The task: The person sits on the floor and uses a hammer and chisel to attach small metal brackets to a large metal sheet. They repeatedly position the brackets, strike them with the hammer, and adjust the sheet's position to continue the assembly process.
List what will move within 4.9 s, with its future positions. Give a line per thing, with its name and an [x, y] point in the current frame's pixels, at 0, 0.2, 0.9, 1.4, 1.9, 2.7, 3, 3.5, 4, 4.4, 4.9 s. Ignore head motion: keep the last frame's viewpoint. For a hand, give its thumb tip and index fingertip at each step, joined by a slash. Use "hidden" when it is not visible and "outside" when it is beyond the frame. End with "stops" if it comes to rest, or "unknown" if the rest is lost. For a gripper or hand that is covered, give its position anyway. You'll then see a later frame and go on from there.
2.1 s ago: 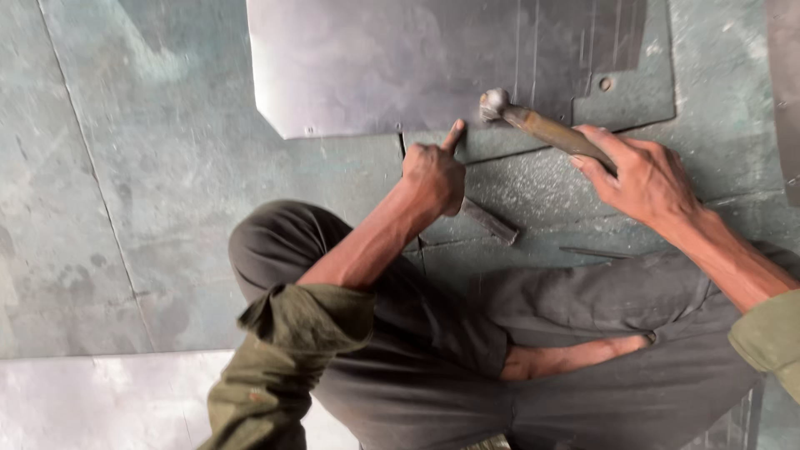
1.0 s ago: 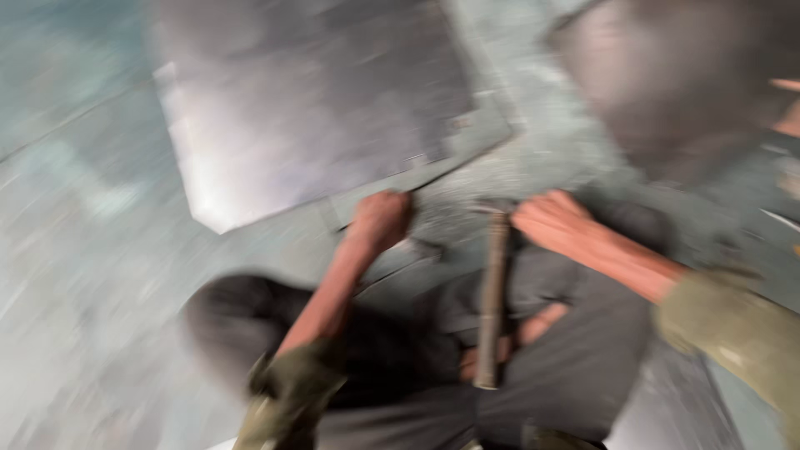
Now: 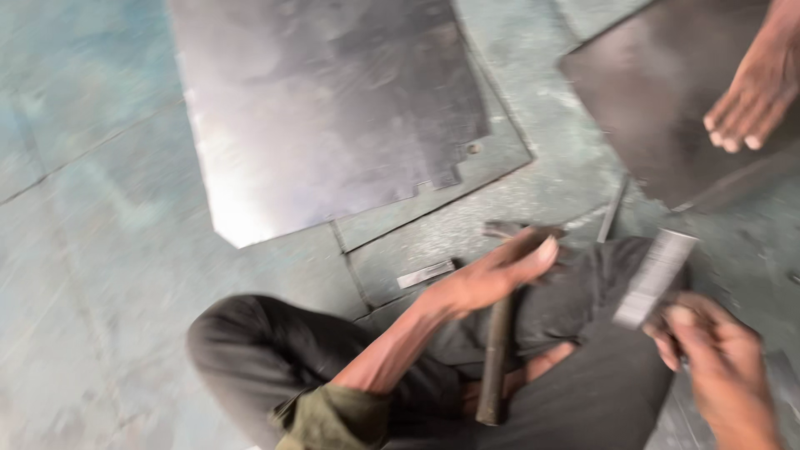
ball-peen hammer with wooden handle: [499, 325] [499, 325] [513, 277] [433, 125] [493, 298] [497, 264] [493, 252] [542, 177] [466, 255] [471, 260] [568, 219]
tapered steel chisel: [655, 278] [476, 189] [384, 116] [406, 118] [361, 109] [403, 72] [412, 73] [448, 84] [405, 115] [419, 208] [398, 231]
left hand: [541, 250]/[548, 237] [472, 209]/[482, 181] [391, 111]/[394, 107] [415, 127]/[413, 115] [366, 103]/[370, 98] [408, 65]/[412, 69] [423, 80]/[426, 85] [458, 108]/[456, 98] [412, 128]/[407, 128] [428, 186]/[419, 179] [595, 149]/[602, 95]
right hand: [676, 311]/[663, 309] [516, 288]/[537, 250] [504, 248]/[523, 207] [460, 155]/[440, 108] [479, 257]/[491, 229] [486, 244]/[489, 217] [485, 247]/[490, 219] [533, 197]/[556, 146] [459, 255]/[466, 232] [569, 228]/[576, 202] [624, 297]/[625, 270]

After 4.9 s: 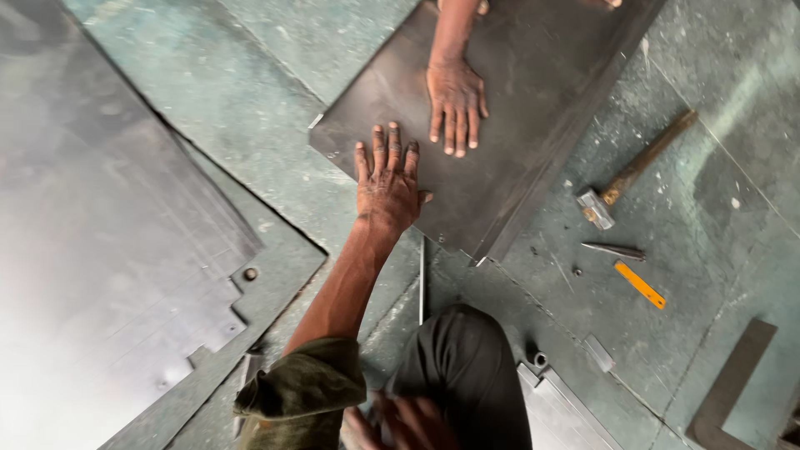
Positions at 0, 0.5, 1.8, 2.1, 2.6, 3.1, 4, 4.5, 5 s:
ball-peen hammer with wooden handle: [436, 284] [519, 195] outside outside outside [771, 227] [768, 32] [634, 278] [465, 329]
tapered steel chisel: [248, 381] [248, 381] [248, 381] [248, 381] [248, 381] [248, 381] [248, 381] [248, 381] [278, 303]
left hand: [426, 192]/[410, 141] [414, 174]/[385, 132] [524, 160]/[518, 132] [533, 149]/[528, 114] [536, 146]/[531, 110] [509, 164]/[511, 132] [514, 179]/[504, 154] [237, 263]/[237, 260] [298, 299]/[275, 293]
right hand: [513, 333]/[502, 305] [539, 236]/[498, 189] outside outside outside outside/[795, 209] [775, 65]/[795, 80] [652, 242]/[652, 259] [465, 376]/[460, 324]

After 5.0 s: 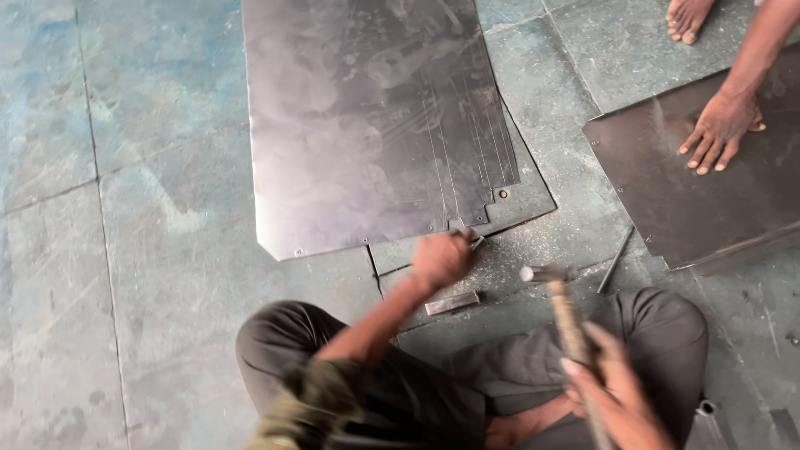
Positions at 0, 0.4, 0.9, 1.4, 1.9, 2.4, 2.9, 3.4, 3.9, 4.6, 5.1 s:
ball-peen hammer with wooden handle: [576, 356] [485, 343] stops
large notched silver metal sheet: [372, 100] [372, 100] [376, 97] [364, 107] [354, 105] [351, 67] [364, 67] [438, 116] stops
tapered steel chisel: [472, 243] [460, 250] [419, 201] [398, 211] [395, 216] [395, 224] [354, 235] [321, 244] [372, 258] [356, 257] [344, 257]
small rectangular metal bracket: hidden hidden hidden hidden hidden hidden hidden hidden [722, 376] [431, 253] [357, 179]
small dark metal nut: [770, 323] [770, 323] [770, 323] [770, 323] [770, 323] [770, 323] [770, 323] [770, 323] [770, 323] [672, 283] [590, 243]
left hand: [472, 251]/[456, 240] [451, 259]/[453, 257] [424, 229]/[415, 206] [406, 211]/[412, 208] [405, 219]/[413, 210] [406, 233]/[415, 224] [325, 213]/[322, 210] [323, 251]/[317, 246] [394, 264]/[398, 255] [408, 242]/[412, 243] [363, 181]/[372, 185]
right hand: [575, 373]/[588, 337] [524, 325]/[530, 304] [494, 206]/[489, 192] [489, 201]/[480, 194] [540, 217]/[547, 217] [503, 158]/[502, 163] [436, 207]/[433, 216] [706, 327]/[709, 323] [692, 372]/[690, 369] [658, 285]/[664, 278] [670, 293]/[680, 290]

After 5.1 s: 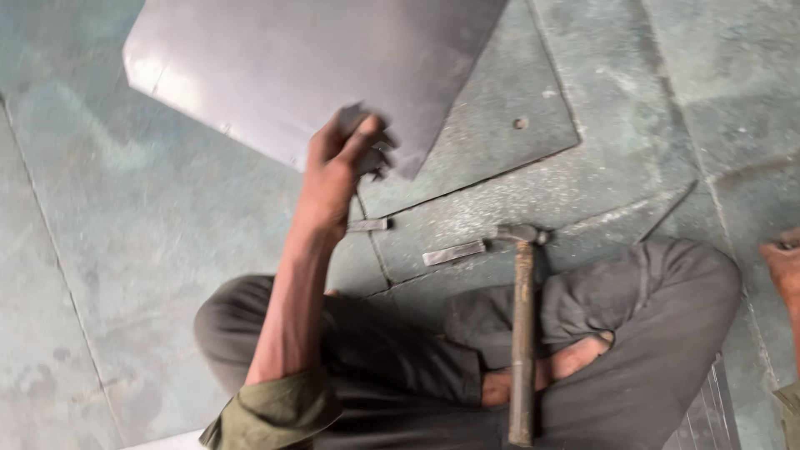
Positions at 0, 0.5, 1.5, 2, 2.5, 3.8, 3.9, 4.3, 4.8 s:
ball-peen hammer with wooden handle: [524, 335] [524, 335] [524, 335] [524, 335] [524, 335] [526, 278] [501, 179] [439, 86] [443, 77]
large notched silver metal sheet: [319, 56] [319, 56] [319, 56] [335, 50] [337, 65] stops
small rectangular metal bracket: [358, 129] [363, 112] [315, 170] [316, 126] [327, 128] [373, 154] [369, 146] [372, 159] [368, 165]
small dark metal nut: [641, 191] [558, 143] [485, 142] hidden hidden hidden hidden hidden hidden
left hand: [365, 122]/[378, 125] [374, 112]/[389, 115] [324, 159]/[327, 170] [329, 117]/[336, 120] [346, 126]/[351, 134] [386, 145]/[371, 153] [389, 147]/[372, 157] [387, 152]/[362, 154] [385, 158]/[369, 174]
right hand: [722, 243]/[734, 239] [557, 158]/[561, 146] [472, 148]/[471, 142] [439, 117]/[444, 98] [501, 137]/[498, 129] [500, 237]/[527, 184] [499, 178]/[517, 122] [451, 120]/[442, 86] [451, 116]/[445, 81]

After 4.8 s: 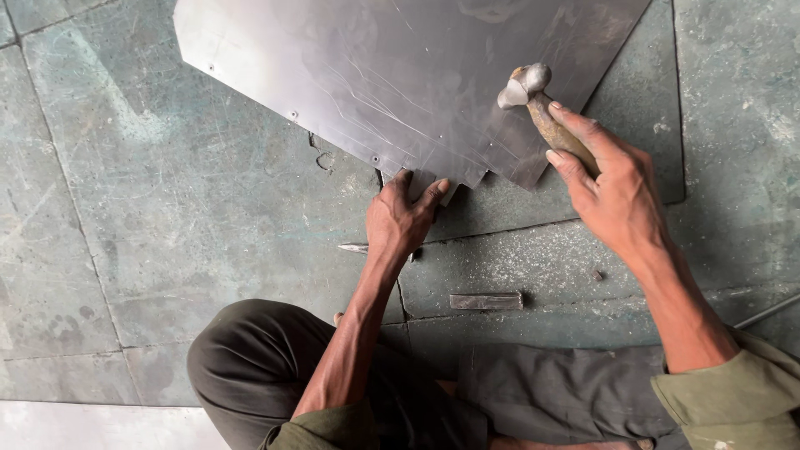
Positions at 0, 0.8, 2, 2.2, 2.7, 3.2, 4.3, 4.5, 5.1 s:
ball-peen hammer with wooden handle: [569, 144] [576, 150] [590, 134] [608, 174] [601, 161] [601, 142] [616, 140] [616, 136] [668, 157]
small rectangular metal bracket: [422, 185] [424, 181] [431, 167] [470, 127] [462, 142] hidden hidden hidden [527, 146]
left hand: [446, 182]/[422, 191] [450, 180]/[425, 190] [447, 164]/[442, 166] [469, 135]/[462, 134] [471, 147]/[456, 135] [466, 150]/[450, 139] [461, 141]/[445, 148] [484, 144]/[458, 155] [519, 166]/[510, 155]
right hand: [550, 158]/[554, 109] [555, 164]/[549, 122] [573, 141]/[586, 92] [582, 137]/[593, 117] [564, 147]/[595, 127] [570, 150]/[596, 98] [598, 148]/[610, 97] [597, 148]/[610, 97] [656, 123]/[673, 68]

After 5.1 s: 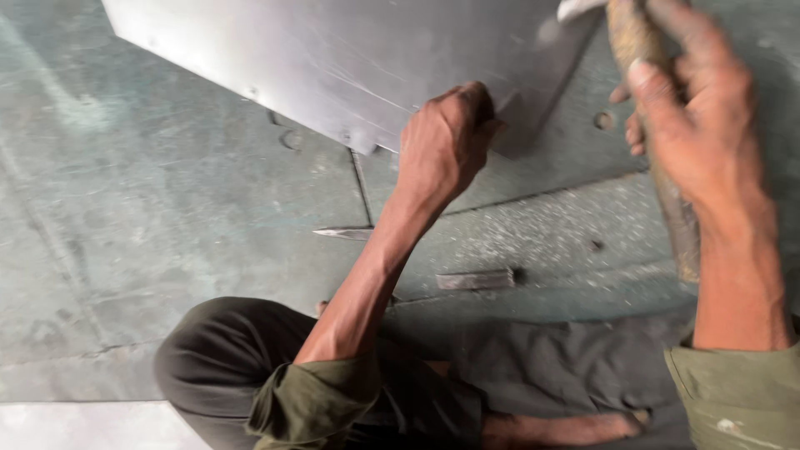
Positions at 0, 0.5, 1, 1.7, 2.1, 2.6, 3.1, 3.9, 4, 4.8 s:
ball-peen hammer with wooden handle: [652, 112] [732, 178] [654, 185] [713, 144] [774, 181] stops
small rectangular metal bracket: [502, 110] [553, 153] [554, 153] [567, 169] [575, 180] [547, 187] [555, 185] [548, 187] [551, 193] [436, 116]
left hand: [495, 133]/[485, 122] [526, 221]/[512, 233] [520, 229]/[504, 246] [521, 177]/[536, 159] [555, 181]/[540, 177] [538, 206]/[511, 193] [531, 191]/[533, 201] [532, 185]/[527, 195] [535, 190]/[530, 200] [442, 131]/[448, 90]
right hand: [638, 74]/[656, 8] [701, 188]/[707, 135] [649, 193]/[632, 151] [696, 135]/[691, 89] [597, 177]/[590, 174] [572, 172]/[572, 184] [587, 172]/[570, 172] [573, 193]/[584, 145] [571, 186]/[572, 152] [621, 167]/[622, 144]

